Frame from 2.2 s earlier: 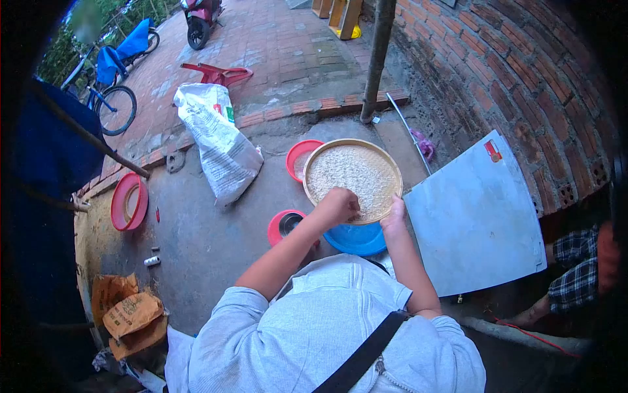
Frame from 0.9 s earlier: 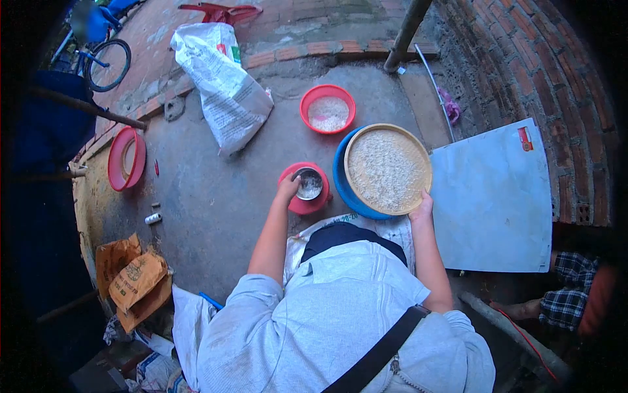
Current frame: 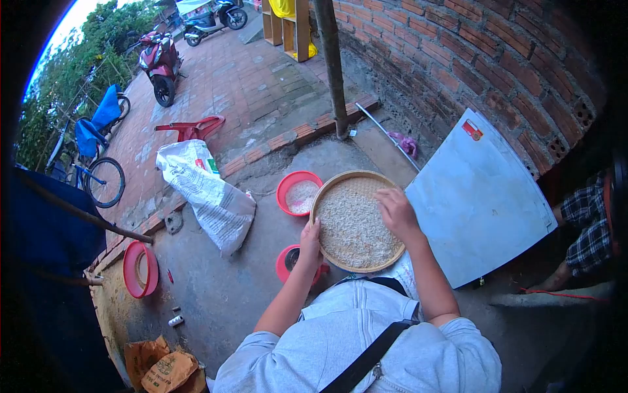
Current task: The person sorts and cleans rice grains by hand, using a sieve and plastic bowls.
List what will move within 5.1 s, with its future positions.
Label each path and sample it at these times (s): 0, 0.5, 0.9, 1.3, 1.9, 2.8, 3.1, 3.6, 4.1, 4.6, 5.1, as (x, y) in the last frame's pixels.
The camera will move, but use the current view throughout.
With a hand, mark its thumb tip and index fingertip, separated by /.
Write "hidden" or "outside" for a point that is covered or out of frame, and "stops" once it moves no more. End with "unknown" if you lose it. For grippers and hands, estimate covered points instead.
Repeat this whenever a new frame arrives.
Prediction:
round woven bamboo sieve with rice: (359, 221) (341, 202) (352, 201) (353, 204) (358, 207) (360, 209) (355, 207) (362, 200) (382, 220) (364, 213) (353, 214)
left hand: (317, 219)/(324, 214) (296, 211)/(306, 205) (306, 209)/(315, 203) (304, 211)/(315, 205) (378, 237)/(388, 220) (340, 226)/(345, 222) (294, 225)/(296, 219) (274, 252)/(275, 250) (290, 265)/(287, 266) (326, 206)/(323, 187) (389, 250)/(401, 235)
right hand: (381, 206)/(377, 195) (368, 222)/(366, 216) (360, 223)/(355, 217) (407, 188)/(404, 182) (410, 201)/(394, 196) (407, 203)/(392, 199) (401, 199)/(387, 196) (407, 195)/(394, 192) (425, 218)/(413, 215) (409, 209)/(396, 204) (402, 207)/(385, 205)

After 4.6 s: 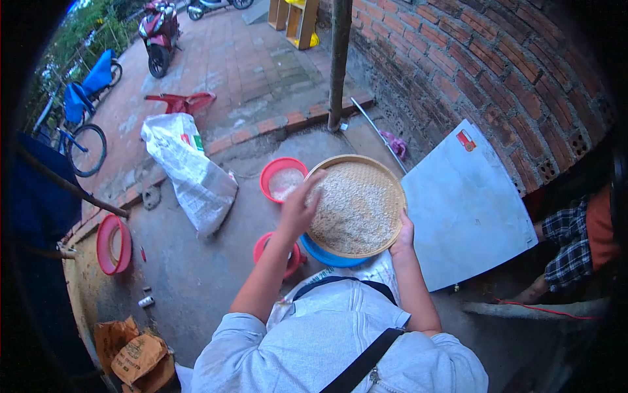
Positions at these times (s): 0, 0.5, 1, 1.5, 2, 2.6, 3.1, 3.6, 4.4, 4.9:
round woven bamboo sieve with rice: (355, 206) (346, 205) (336, 208) (338, 206) (339, 204) (344, 208) (348, 210) (334, 217) (325, 209) (337, 214)
left hand: (323, 193)/(322, 174) (381, 246)/(395, 232) (341, 206)/(345, 198) (370, 233)/(380, 225) (316, 203)/(322, 197) (270, 243)/(269, 239) (274, 240)/(265, 236) (277, 211)/(286, 205) (276, 205)/(281, 197) (288, 209)/(295, 201)
right hand: (402, 207)/(389, 201) (395, 204)/(378, 200) (386, 200)/(370, 196) stops

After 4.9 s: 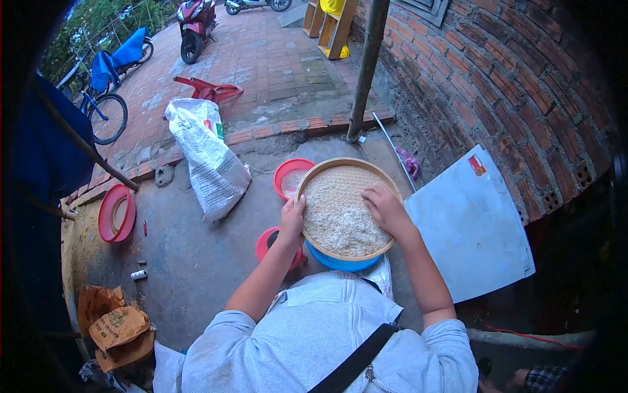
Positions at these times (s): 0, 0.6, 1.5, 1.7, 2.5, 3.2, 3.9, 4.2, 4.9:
round woven bamboo sieve with rice: (348, 209) (336, 201) (340, 201) (350, 199) (350, 205) (367, 208) (382, 218) (380, 217) (375, 214)
left hand: (303, 197)/(311, 192) (289, 197)/(297, 192) (374, 236)/(386, 229) (359, 243)/(369, 239) (301, 202)/(304, 197) (273, 243)/(273, 243) (276, 242)/(275, 242) (274, 235)/(275, 236) (307, 183)/(310, 180)
right hand: (369, 202)/(365, 191) (361, 211)/(359, 198) (386, 201)/(373, 198) (395, 202)/(381, 197) (394, 204)/(379, 201) (409, 211)/(398, 207) (421, 227)/(411, 223) unknown

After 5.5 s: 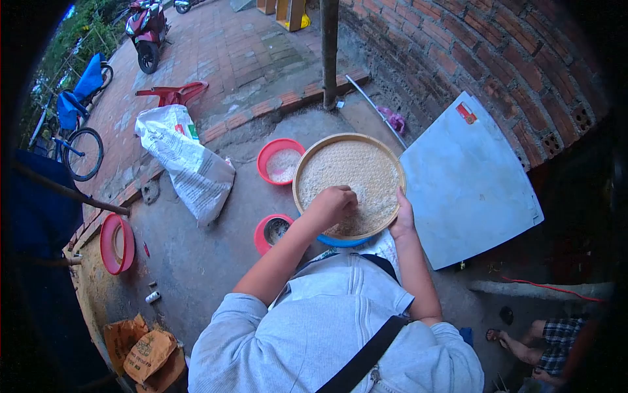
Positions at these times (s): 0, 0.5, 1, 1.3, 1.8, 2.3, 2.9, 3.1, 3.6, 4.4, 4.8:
round woven bamboo sieve with rice: (349, 186) (351, 180) (339, 183) (350, 187) (326, 180) (255, 200) (204, 255) (207, 261) (232, 227) (367, 177) (367, 173)
left hand: (352, 207)/(354, 203) (281, 167)/(275, 159) (293, 181)/(299, 175) (303, 181)/(312, 176) (278, 187)/(286, 183) (218, 227)/(227, 219) (190, 290)/(193, 282) (193, 297)/(195, 289) (205, 253)/(208, 247) (318, 168)/(315, 156) (398, 222)/(410, 211)
right hand: (399, 185)/(384, 180) (404, 181)/(387, 177) (400, 173)/(411, 163) (338, 205)/(331, 200) (342, 218)/(336, 215) (258, 217)/(249, 216) (287, 213)/(285, 209) (277, 227)/(277, 222) (325, 211)/(323, 210) (427, 189)/(408, 179) (428, 181)/(408, 172)

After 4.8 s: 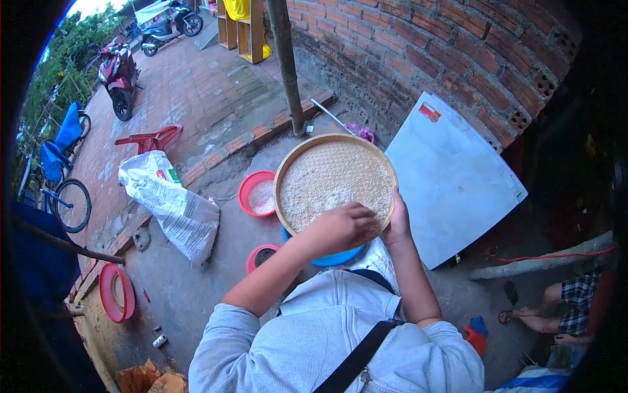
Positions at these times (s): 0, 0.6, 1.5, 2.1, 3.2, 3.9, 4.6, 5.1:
round woven bamboo sieve with rice: (336, 191) (341, 187) (322, 199) (320, 204) (326, 196) (306, 196) (228, 241) (190, 303)
left hand: (368, 231)/(378, 218) (343, 237)/(348, 230) (313, 215)/(315, 210) (264, 249)/(263, 250) (343, 235)/(351, 227) (260, 208)/(267, 202) (201, 275)/(205, 266) (182, 340)/(183, 332)
right hand: (395, 187)/(375, 182) (399, 186)/(381, 181) (374, 190)/(356, 187) (368, 194)/(353, 192) (375, 196)/(360, 192) (356, 188)/(351, 182) (248, 255)/(245, 255) (246, 240)/(244, 237)

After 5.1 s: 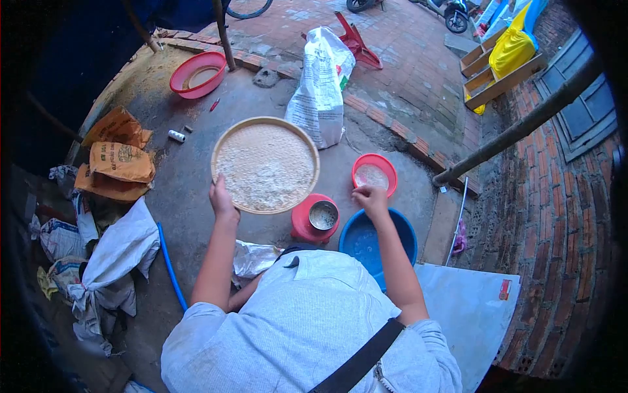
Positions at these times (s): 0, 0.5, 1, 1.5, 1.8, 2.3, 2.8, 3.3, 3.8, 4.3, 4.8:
round woven bamboo sieve with rice: (265, 165) (294, 163) (429, 214) (442, 243) (442, 251) (432, 250) (415, 242) (413, 239) (411, 236) (418, 225) (406, 211)
left hand: (220, 173)/(226, 169) (249, 160)/(255, 156) (399, 179)/(400, 175) (437, 279)/(446, 279) (420, 277)/(426, 280) (419, 296)/(428, 298) (408, 260)/(415, 263) (353, 208)/(357, 206) (367, 186)/(375, 194) (391, 195)/(396, 198) (375, 183)/(381, 188)
right hand: (354, 195)/(355, 191) (372, 201)/(366, 200) (458, 252)/(451, 236) (460, 284)/(458, 269) (458, 292)/(456, 277) (452, 289)/(448, 274) (440, 275)/(434, 262) unknown

